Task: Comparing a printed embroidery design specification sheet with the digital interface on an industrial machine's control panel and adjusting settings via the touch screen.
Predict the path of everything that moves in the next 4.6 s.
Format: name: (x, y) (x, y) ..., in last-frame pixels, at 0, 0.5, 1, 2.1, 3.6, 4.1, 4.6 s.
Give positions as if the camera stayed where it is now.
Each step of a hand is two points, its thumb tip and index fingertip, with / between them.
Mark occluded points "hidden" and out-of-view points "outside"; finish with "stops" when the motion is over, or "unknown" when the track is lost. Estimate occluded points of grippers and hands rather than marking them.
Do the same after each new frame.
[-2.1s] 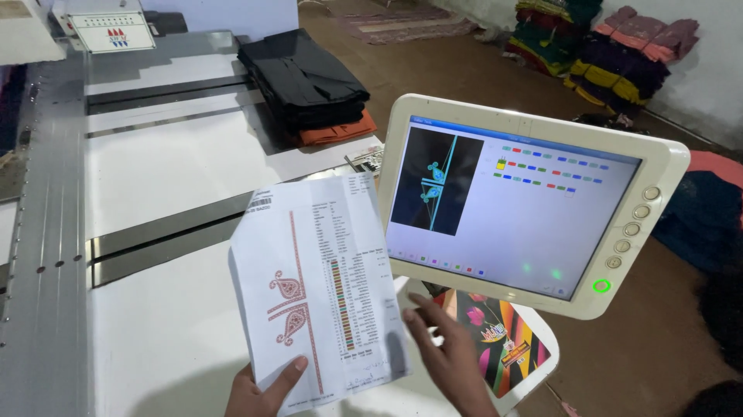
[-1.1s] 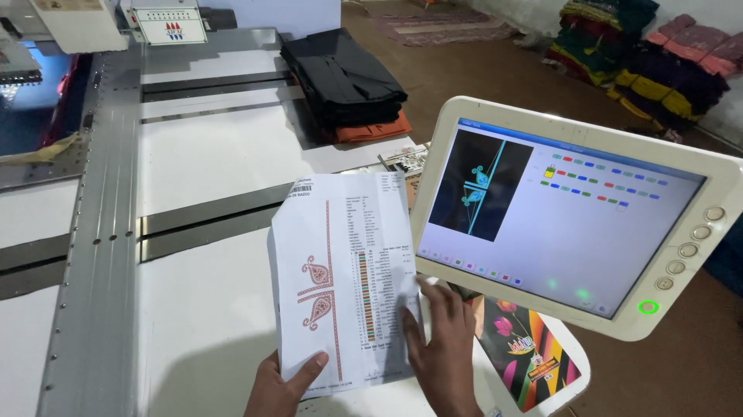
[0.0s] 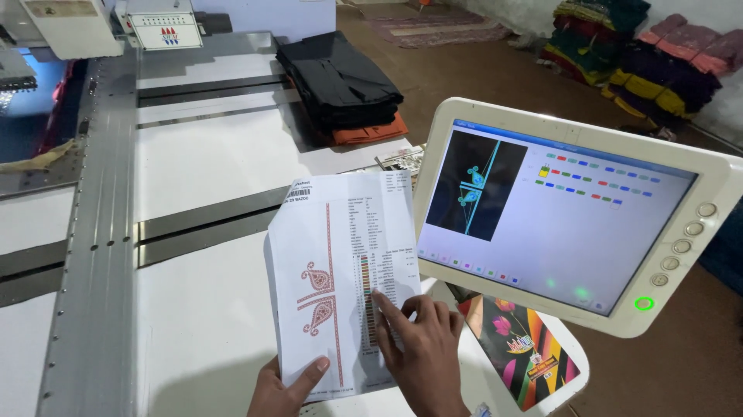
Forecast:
right hand: (380, 325)/(377, 292) (394, 324)/(393, 291) (400, 321)/(399, 287) (389, 313)/(383, 306) (365, 332)/(363, 293) (380, 323)/(372, 289) (395, 322)/(390, 286)

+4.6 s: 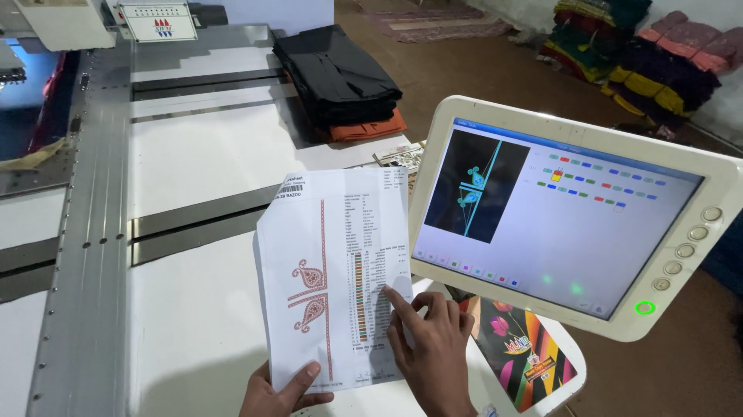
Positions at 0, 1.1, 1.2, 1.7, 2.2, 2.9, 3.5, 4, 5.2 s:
printed embroidery design sheet: (337, 280) (334, 280) (333, 280) (333, 278) (331, 277) (334, 278) (335, 275) (325, 272) (316, 273)
left hand: (317, 363)/(313, 355) (317, 364)/(309, 358) (316, 365)/(310, 357) (316, 364)/(308, 357) (316, 363)/(306, 355) (318, 363)/(309, 356) (319, 359)/(309, 352) (311, 356)/(302, 348) (302, 359)/(292, 354)
right hand: (393, 324)/(387, 287) (496, 320)/(500, 289) (494, 319)/(498, 286) (475, 320)/(470, 292) (490, 323)/(491, 294) (524, 332)/(526, 308) (582, 347)/(596, 317) (537, 336)/(544, 305) (419, 306)/(423, 265)

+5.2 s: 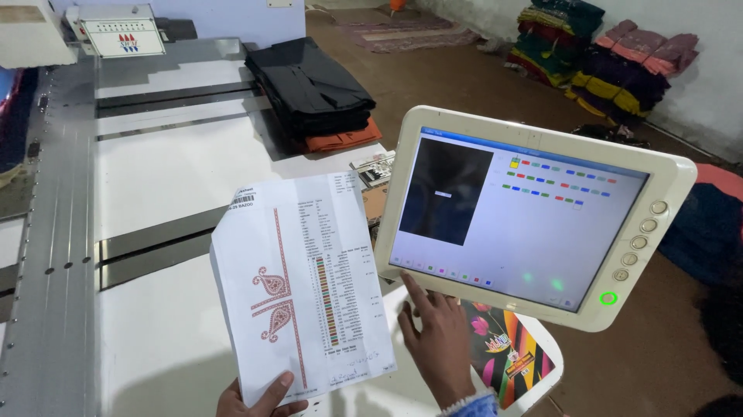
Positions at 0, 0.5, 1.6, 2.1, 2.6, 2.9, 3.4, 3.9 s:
right hand: (404, 311)/(406, 271) (401, 304)/(405, 265) (463, 325)/(467, 290) (471, 325)/(477, 281) (432, 321)/(436, 279) (396, 307)/(398, 266) (402, 312)/(405, 266) (449, 325)/(455, 285)

